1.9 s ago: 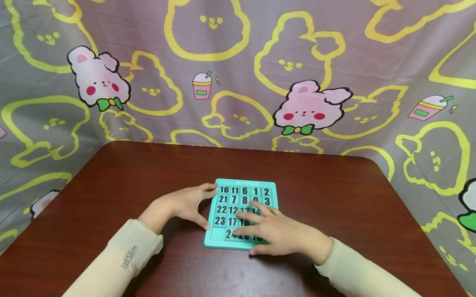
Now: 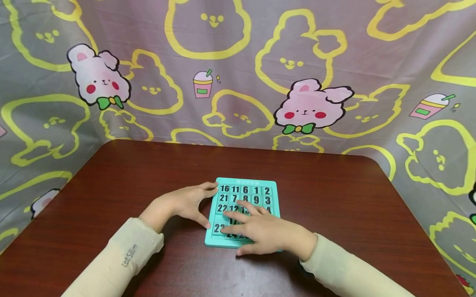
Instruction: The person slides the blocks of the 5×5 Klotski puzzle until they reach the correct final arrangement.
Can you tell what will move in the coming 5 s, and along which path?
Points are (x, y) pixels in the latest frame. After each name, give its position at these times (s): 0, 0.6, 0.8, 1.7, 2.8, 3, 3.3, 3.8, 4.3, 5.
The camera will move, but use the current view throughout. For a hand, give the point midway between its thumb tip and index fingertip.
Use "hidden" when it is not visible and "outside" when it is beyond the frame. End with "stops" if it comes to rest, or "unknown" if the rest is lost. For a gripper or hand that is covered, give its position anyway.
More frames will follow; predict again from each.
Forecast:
number 22 tile: (222, 208) (222, 208) (222, 208) hidden (220, 219) stops
number 21 tile: (224, 198) (224, 198) (224, 198) (224, 198) (224, 198) (224, 198) (223, 198) (224, 199) (223, 205) (222, 208)

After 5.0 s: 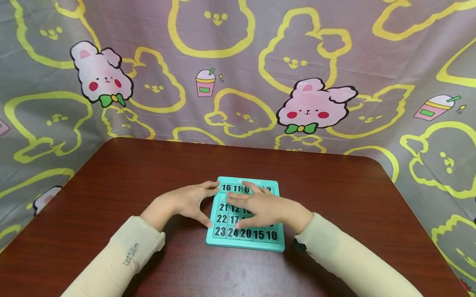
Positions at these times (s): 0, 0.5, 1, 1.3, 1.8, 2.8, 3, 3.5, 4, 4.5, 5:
number 16 tile: (226, 187) (226, 188) (226, 188) (225, 188) (225, 191) (225, 197) stops
number 11 tile: (237, 188) (237, 188) (237, 188) (237, 188) (237, 188) hidden hidden hidden hidden (227, 188) (227, 188)
right hand: (230, 215) (228, 203) unknown

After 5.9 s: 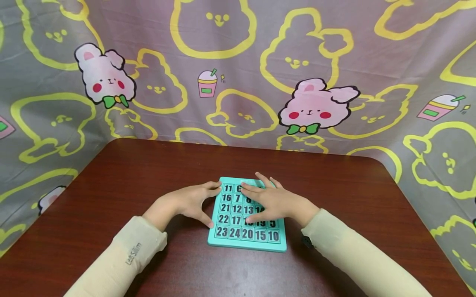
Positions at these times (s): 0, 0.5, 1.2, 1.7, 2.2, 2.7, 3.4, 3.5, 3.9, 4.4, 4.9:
number 1 tile: hidden hidden (260, 190) (258, 190) (254, 190) (249, 189) stops
number 2 tile: hidden hidden hidden hidden (271, 189) hidden hidden hidden hidden (262, 190) (259, 190)

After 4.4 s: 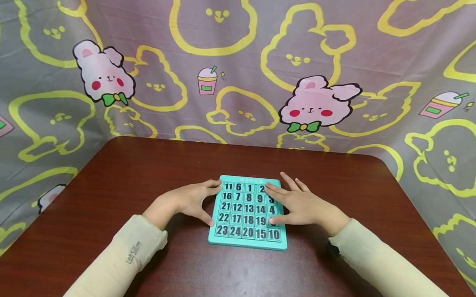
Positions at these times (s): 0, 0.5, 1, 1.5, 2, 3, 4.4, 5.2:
number 3 tile: (271, 200) (271, 200) (271, 199) (271, 198) (271, 196) (271, 190) stops
number 4 tile: (272, 210) (272, 210) (272, 210) (272, 210) (272, 210) (273, 210) (272, 200) (272, 199)

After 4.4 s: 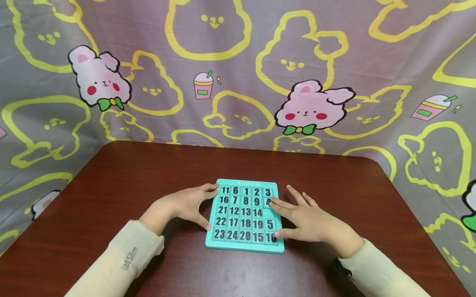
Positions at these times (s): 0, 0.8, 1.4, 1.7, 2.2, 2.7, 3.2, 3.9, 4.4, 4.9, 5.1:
number 5 tile: (270, 225) (270, 225) (270, 224) (270, 219) (269, 212) stops
number 10 tile: (271, 238) (271, 238) (271, 238) (271, 238) (271, 238) (271, 238) (271, 237) (270, 227) (270, 225) hidden hidden
right hand: (271, 220) (273, 236) (272, 244) (272, 240) (273, 231) (274, 244) (277, 254) (278, 242) (275, 240) (262, 247) (261, 249)

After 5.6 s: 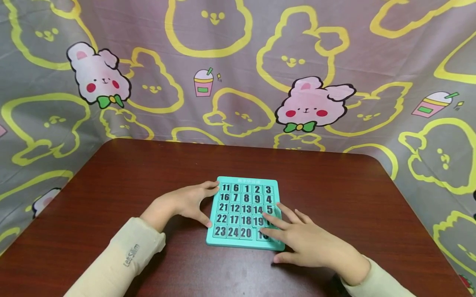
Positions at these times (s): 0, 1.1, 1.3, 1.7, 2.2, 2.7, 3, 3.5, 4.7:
number 20 tile: (246, 233) (246, 233) (246, 233) (246, 232) (247, 232) (257, 234) (258, 234) hidden hidden
number 24 tile: (234, 232) (234, 232) (234, 232) (234, 232) (234, 232) (234, 232) (234, 232) (234, 232) (244, 232)
right hand: (265, 246) (255, 243) (250, 244) (250, 248) (254, 250) (262, 251) (264, 250) (244, 244) (248, 251)

